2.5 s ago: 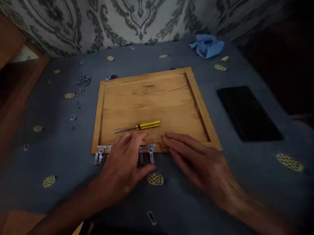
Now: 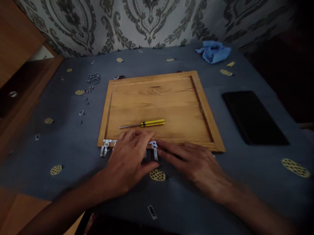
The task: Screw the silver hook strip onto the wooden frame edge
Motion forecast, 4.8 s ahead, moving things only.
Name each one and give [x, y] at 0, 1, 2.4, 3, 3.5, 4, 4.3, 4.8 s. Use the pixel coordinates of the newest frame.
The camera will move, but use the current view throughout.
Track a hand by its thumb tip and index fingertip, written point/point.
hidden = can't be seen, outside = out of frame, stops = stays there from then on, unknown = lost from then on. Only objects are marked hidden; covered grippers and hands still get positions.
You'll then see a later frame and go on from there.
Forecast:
small metal screw: hidden hidden hidden hidden [93, 99] [94, 101] [98, 99] [150, 119]
left hand: [155, 159]/[155, 136] [153, 159]/[151, 144] [157, 163]/[149, 148] [155, 162]/[151, 141] [155, 162]/[150, 145] [156, 163]/[151, 145] [154, 162]/[148, 150] [152, 157]/[148, 141]
right hand: [172, 155]/[156, 151] [176, 151]/[161, 144] [104, 102]/[106, 102] [89, 107]/[87, 102] [92, 104]/[92, 99] [92, 104]/[92, 99] [94, 100]/[94, 95] [150, 118]/[152, 108]

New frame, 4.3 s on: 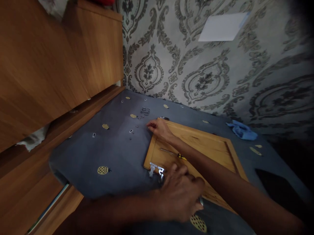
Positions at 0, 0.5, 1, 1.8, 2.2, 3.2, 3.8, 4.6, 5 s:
small metal screw: [148, 126] [206, 166] [205, 187] [202, 187] [198, 183] [199, 186] [200, 187] [200, 187] [215, 187]
left hand: [206, 207]/[198, 192] [199, 201]/[199, 184] [198, 201]/[197, 184] [197, 202]/[200, 186] [197, 201]/[199, 185] [197, 201]/[197, 185] stops
right hand: [145, 126]/[144, 122] [209, 166]/[208, 158] [206, 189]/[202, 172] [203, 189]/[194, 170] [197, 185]/[188, 168] [203, 191]/[193, 183] [203, 190]/[199, 187] [204, 190]/[198, 189] [218, 189]/[213, 187]

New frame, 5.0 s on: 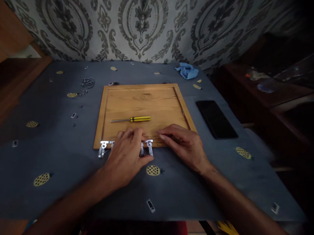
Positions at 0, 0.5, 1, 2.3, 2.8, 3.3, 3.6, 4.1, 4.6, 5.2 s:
yellow and black screwdriver: [133, 119] [133, 119] [133, 119] [133, 119] [133, 120] [188, 120] [175, 128] [171, 129] [166, 130] [172, 130]
small metal screw: [158, 134] [152, 141] hidden hidden hidden hidden hidden hidden hidden hidden
left hand: [148, 155]/[145, 140] [148, 155]/[146, 139] [149, 156]/[145, 138] [149, 155]/[147, 133] [150, 157]/[146, 141] [150, 156]/[146, 139] [150, 156]/[146, 140] [150, 154]/[146, 139] stops
right hand: [160, 135]/[157, 136] [156, 146]/[148, 146] [155, 152]/[145, 148] [155, 153]/[149, 153] [145, 119]/[136, 113] [194, 106]/[187, 113] [179, 123]/[173, 124] [171, 126]/[168, 128] [161, 136]/[165, 132] [161, 135]/[171, 131]

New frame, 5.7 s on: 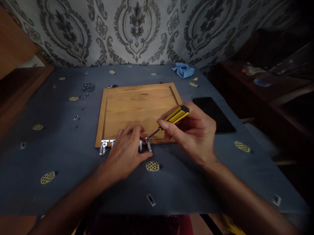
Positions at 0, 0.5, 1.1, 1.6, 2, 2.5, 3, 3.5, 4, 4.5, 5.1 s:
yellow and black screwdriver: [169, 121] [164, 121] [159, 122] [169, 119] [162, 123] [159, 126] [164, 119] [159, 123] [159, 125] stops
right hand: [157, 122]/[168, 124] [155, 125]/[159, 120] [154, 129]/[152, 124] [159, 118]/[169, 121] [150, 127]/[161, 126] [151, 130]/[161, 127] [159, 120]/[161, 115] [154, 125]/[158, 121] [151, 131]/[160, 126] [151, 129]/[155, 130] [150, 130]/[155, 131]

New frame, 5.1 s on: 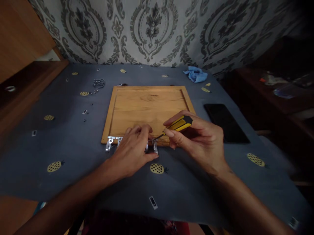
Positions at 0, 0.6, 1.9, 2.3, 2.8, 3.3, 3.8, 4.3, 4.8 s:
yellow and black screwdriver: [173, 128] [173, 128] [182, 122] [176, 123] [176, 126] [174, 127] [174, 127] [179, 122] [172, 123]
right hand: [162, 131]/[166, 132] [164, 133]/[167, 130] [167, 124]/[179, 124] [163, 126]/[174, 127] [161, 132]/[166, 130] [161, 134]/[164, 129] [159, 134]/[168, 129] [163, 126]/[174, 126] [164, 131]/[161, 121]

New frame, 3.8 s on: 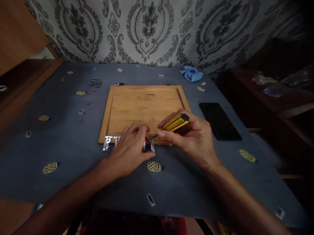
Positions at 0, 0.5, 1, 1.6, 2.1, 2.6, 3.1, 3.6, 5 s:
yellow and black screwdriver: [170, 125] [175, 121] [168, 122] [169, 126] [170, 127] [180, 122] [173, 125] [168, 127] [171, 127]
right hand: [155, 133]/[164, 127] [159, 125]/[170, 124] [160, 129]/[158, 120] [159, 133]/[164, 129] [160, 130]/[169, 128] [168, 122]/[183, 123] [159, 128]/[172, 126] [161, 133]/[166, 130] [159, 133]/[169, 131]

